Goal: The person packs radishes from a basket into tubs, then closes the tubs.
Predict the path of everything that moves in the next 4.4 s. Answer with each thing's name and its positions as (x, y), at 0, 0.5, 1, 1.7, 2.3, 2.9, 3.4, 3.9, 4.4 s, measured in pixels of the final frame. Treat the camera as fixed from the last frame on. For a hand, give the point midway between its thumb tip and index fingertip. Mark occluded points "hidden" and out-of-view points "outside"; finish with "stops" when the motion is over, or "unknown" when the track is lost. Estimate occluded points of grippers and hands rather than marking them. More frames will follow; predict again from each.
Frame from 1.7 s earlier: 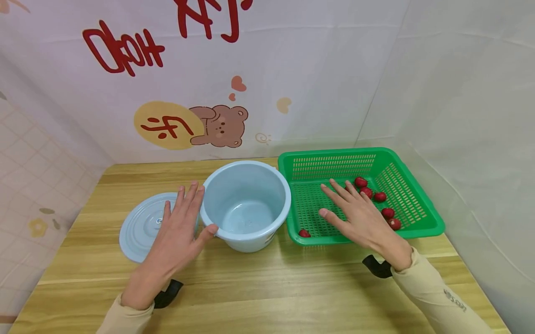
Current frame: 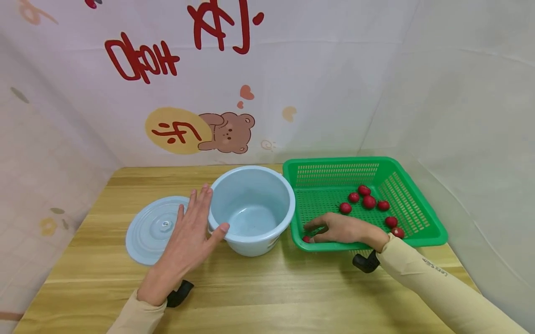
small red radish: (307, 239) (308, 240) (310, 239) (313, 226) (314, 211) (300, 202) (275, 206) (262, 214) (249, 219)
right hand: (309, 235) (308, 239) (310, 241) (313, 228) (316, 212) (302, 204) (277, 209) (260, 217) (267, 217)

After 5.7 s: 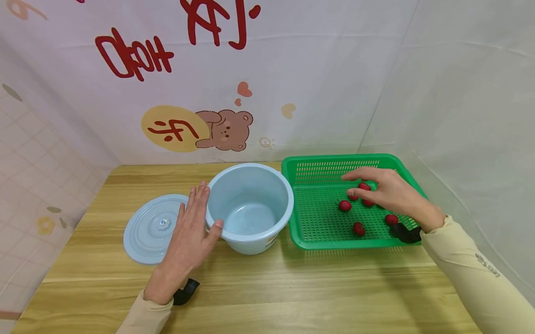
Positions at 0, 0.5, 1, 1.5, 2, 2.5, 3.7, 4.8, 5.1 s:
small red radish: (344, 205) (344, 205) (344, 205) (344, 205) (345, 207) (346, 207) (348, 196) (330, 187) (316, 192)
right hand: (347, 188) (347, 193) (344, 201) (344, 207) (346, 209) (346, 209) (348, 198) (333, 188) (319, 194)

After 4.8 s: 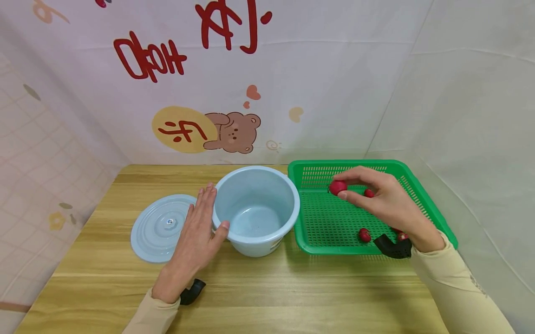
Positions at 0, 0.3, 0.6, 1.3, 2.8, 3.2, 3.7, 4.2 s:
small red radish: (338, 187) (323, 191) (305, 195) (271, 207) (256, 227) stops
right hand: (339, 190) (325, 195) (306, 200) (269, 211) (334, 220) (360, 218) (367, 220) (365, 224)

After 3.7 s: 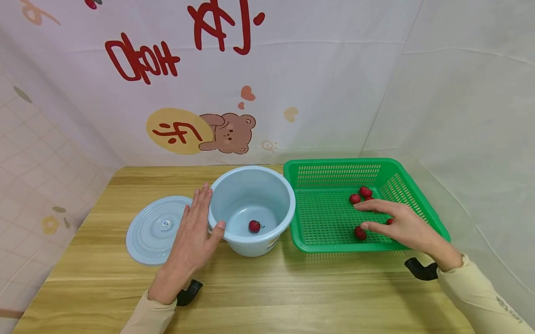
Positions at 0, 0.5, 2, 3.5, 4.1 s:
small red radish: (360, 233) (360, 233) (360, 234) (373, 215) (358, 206)
right hand: (362, 218) (361, 222) (359, 234) (376, 213) (364, 205)

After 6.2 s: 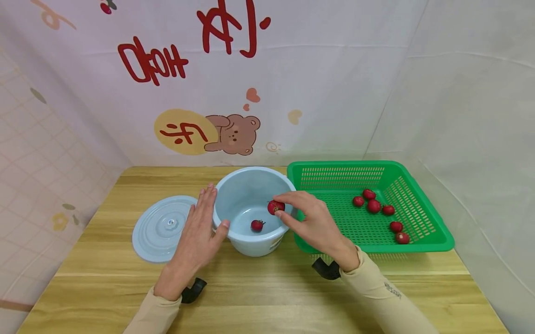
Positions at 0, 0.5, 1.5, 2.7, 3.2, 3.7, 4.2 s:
right hand: (276, 210) (277, 210) (358, 182) (358, 190) (357, 197) (356, 201) (357, 203)

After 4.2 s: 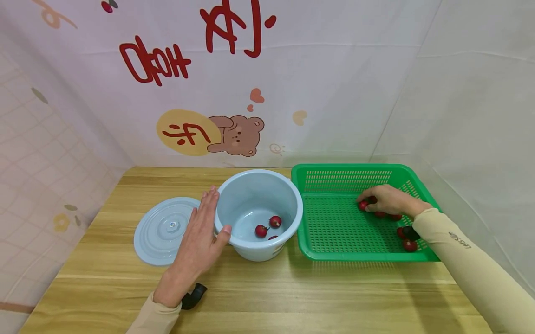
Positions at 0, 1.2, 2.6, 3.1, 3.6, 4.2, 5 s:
small red radish: (364, 205) (367, 189) (344, 188) (322, 194) (298, 201) (272, 208) (258, 238)
right hand: (363, 207) (367, 188) (347, 191) (324, 199) (299, 205) (271, 213) (263, 216)

